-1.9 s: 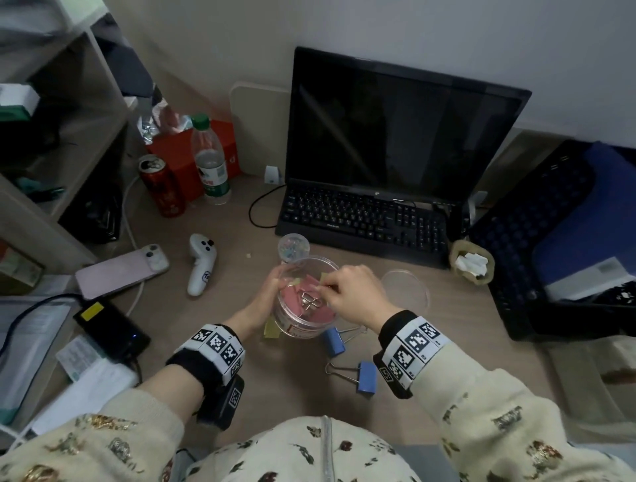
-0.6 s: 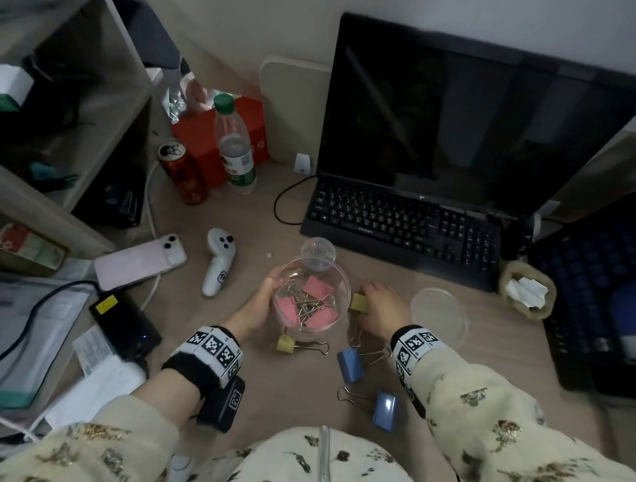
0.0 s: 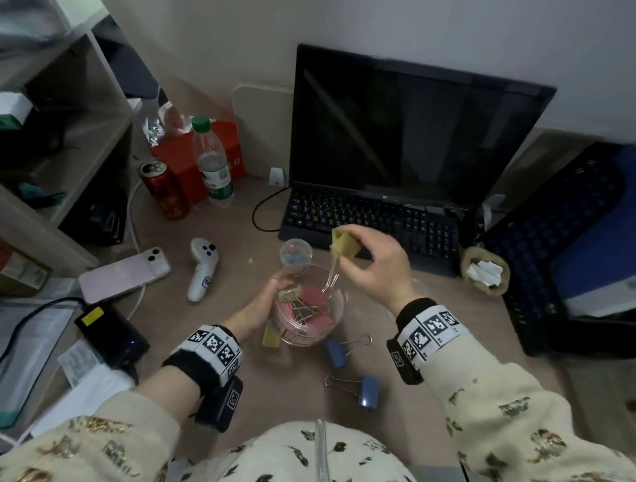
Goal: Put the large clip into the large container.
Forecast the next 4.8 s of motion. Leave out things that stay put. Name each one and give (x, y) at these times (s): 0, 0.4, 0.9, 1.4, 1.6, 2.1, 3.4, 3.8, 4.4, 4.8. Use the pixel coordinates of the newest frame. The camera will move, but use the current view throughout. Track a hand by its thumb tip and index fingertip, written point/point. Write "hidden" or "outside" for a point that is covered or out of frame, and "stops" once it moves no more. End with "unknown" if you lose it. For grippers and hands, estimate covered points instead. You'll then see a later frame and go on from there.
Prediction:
large clear plastic container: (307, 305) (320, 318) (319, 318) (266, 289) (259, 288) (267, 293) (299, 315) (290, 313) (266, 291) (266, 292)
yellow binder clip: (344, 245) (323, 295) (319, 302) (275, 280) (269, 280) (277, 284) (297, 302) (289, 301) (252, 279) (253, 282)
yellow binder clip: (271, 335) (271, 335) (271, 335) (271, 335) (271, 335) (284, 334) (284, 321) (283, 324) (253, 298) (253, 302)
yellow binder clip: (289, 294) (289, 294) (289, 294) (289, 294) (289, 294) hidden hidden hidden hidden (307, 307)
left hand: (290, 272)/(306, 269) (317, 283)/(325, 272) (315, 288)/(322, 272) (236, 266)/(257, 260) (229, 263)/(248, 263) (241, 271)/(259, 263) (288, 289)/(299, 278) (279, 283)/(289, 277) (239, 269)/(261, 267) (238, 268)/(260, 268)
right hand: (337, 254)/(339, 230) (332, 300)/(320, 281) (329, 305)/(318, 279) (327, 307)/(324, 288) (301, 343)/(305, 317) (313, 323)/(312, 322) (308, 292)/(310, 297) (295, 296)/(301, 290) (301, 306)/(307, 286) (304, 313)/(313, 297)

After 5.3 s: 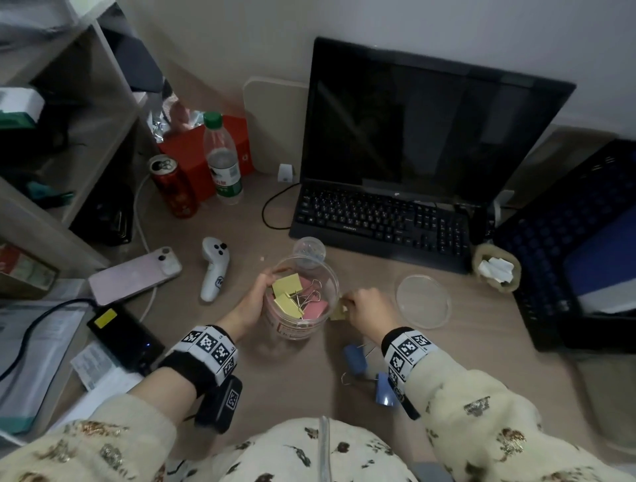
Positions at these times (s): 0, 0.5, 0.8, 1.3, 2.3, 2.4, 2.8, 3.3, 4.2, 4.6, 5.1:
large clear plastic container: (300, 297) (322, 308) (328, 313) (330, 312) (319, 299) (320, 300) (322, 302) (336, 316) (337, 319) (320, 308) (321, 315)
yellow binder clip: (286, 285) (308, 294) hidden hidden (307, 291) (308, 290) (310, 291) (326, 302) (327, 310) (308, 300) (309, 307)
yellow binder clip: (288, 306) (314, 314) hidden hidden (315, 311) (316, 311) (318, 314) (329, 330) (330, 331) (313, 320) (314, 328)
yellow binder clip: (339, 311) (353, 269) (323, 298) (325, 309) (338, 292) (339, 293) (342, 295) (356, 314) (356, 304) (337, 296) (337, 304)
blue binder clip: (355, 359) (355, 359) (355, 359) (355, 359) (352, 344) (353, 336) (376, 307) (366, 296) (357, 339) (337, 320) (338, 327)
left hand: (279, 271)/(297, 272) (307, 284)/(319, 273) (323, 280)/(336, 276) (319, 291)/(330, 276) (290, 286)/(313, 295) (292, 285)/(315, 293) (299, 283)/(323, 293) (317, 299)/(332, 287) (324, 303)/(335, 286) (296, 292)/(314, 292) (299, 299)/(316, 303)
right hand: (350, 302)/(344, 304) (368, 252)/(368, 244) (342, 296)/(333, 285) (339, 313)/(334, 305) (380, 345)/(376, 332) (384, 338)/(379, 330) (389, 289)/(398, 302) (373, 266)/(379, 278) (350, 312)/(346, 304) (365, 386)/(367, 353) (370, 373)/(372, 362)

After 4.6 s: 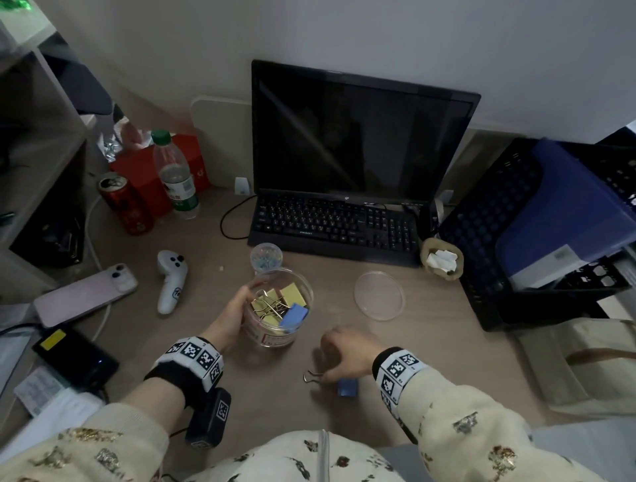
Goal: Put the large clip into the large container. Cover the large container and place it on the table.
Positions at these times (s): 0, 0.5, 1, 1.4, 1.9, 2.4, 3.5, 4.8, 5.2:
large clear plastic container: (277, 308) (279, 315) (297, 320) (298, 321) (299, 323) (299, 322) (315, 319) stops
clear round lid: (380, 295) (380, 295) (380, 295) (380, 295) (380, 295) (380, 295) (374, 297) (328, 306) (316, 313)
yellow binder clip: (264, 301) (266, 308) (285, 313) (286, 315) hidden hidden hidden hidden hidden
yellow binder clip: (270, 320) (272, 328) (290, 333) (292, 336) (292, 339) hidden (310, 335) hidden hidden
yellow binder clip: (293, 295) (293, 303) (310, 309) (319, 315) (312, 308) (312, 306) (327, 304) (329, 303) hidden
blue binder clip: (293, 317) (295, 323) (311, 331) (313, 333) (312, 329) (311, 325) (329, 327) (330, 326) hidden
blue binder clip: (348, 387) (352, 387) (355, 313) (306, 303) (291, 308) (290, 306) (303, 305) (307, 305) hidden
left hand: (253, 294)/(270, 293) (256, 301)/(273, 304) (281, 304)/(287, 305) (288, 294)/(296, 303) (284, 294)/(288, 306) (297, 312)/(288, 304) (302, 306)/(292, 299) (304, 289)/(303, 295) (301, 285)/(307, 295)
right hand: (324, 378)/(327, 347) (329, 366)/(331, 356) (347, 274)/(359, 291) (313, 290)/(315, 295) (301, 333)/(294, 325) (293, 338)/(290, 331) (353, 310)/(369, 283) (337, 277)/(344, 281) (326, 287)/(335, 286)

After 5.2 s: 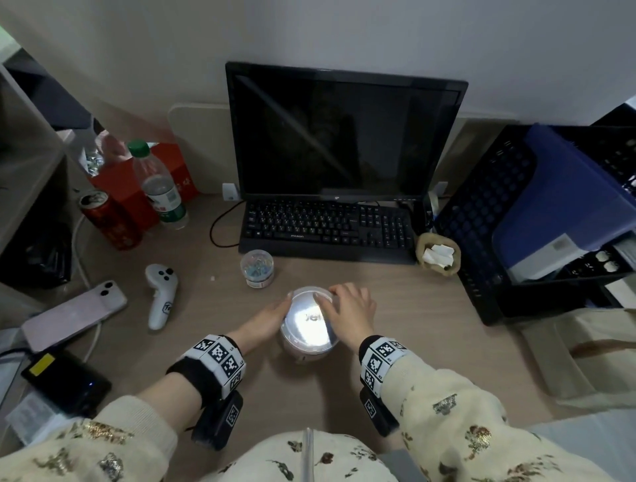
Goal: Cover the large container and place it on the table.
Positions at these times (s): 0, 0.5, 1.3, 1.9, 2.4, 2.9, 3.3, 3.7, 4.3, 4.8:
left hand: (292, 292)/(300, 301) (290, 302)/(293, 307) (291, 300)/(291, 310) (294, 301)/(291, 308) (295, 302)/(294, 310) (293, 358)/(300, 308) (304, 361)/(314, 293) (312, 355)/(305, 292) stops
right hand: (319, 293)/(329, 290) (318, 294)/(323, 301) (322, 296)/(326, 299) (297, 335)/(304, 281) (303, 360)/(301, 289) (298, 360)/(301, 288) (297, 366)/(300, 288) (298, 361)/(302, 288) (293, 356)/(300, 286) (294, 353)/(283, 295)

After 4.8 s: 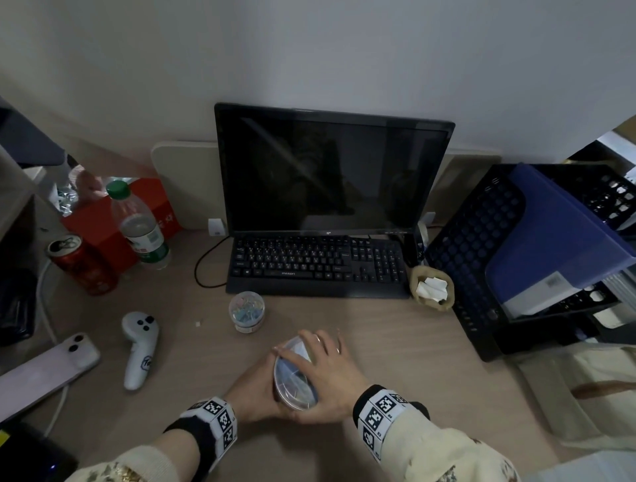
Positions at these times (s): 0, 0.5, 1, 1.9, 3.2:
large clear plastic container: (298, 377) (297, 376) (300, 379) (335, 322) (309, 319)
clear round lid: (299, 373) (299, 372) (301, 376) (335, 318) (310, 312)
small clear tub of pins: (246, 311) (246, 311) (246, 311) (255, 314) (266, 318)
left hand: (310, 417)/(302, 340) (313, 413)/(296, 342) (315, 420)/(295, 343) (269, 317)/(267, 286) (288, 346)/(265, 294)
right hand: (291, 412)/(278, 345) (286, 411)/(280, 346) (289, 416)/(275, 344) (324, 349)/(321, 291) (298, 350)/(295, 292)

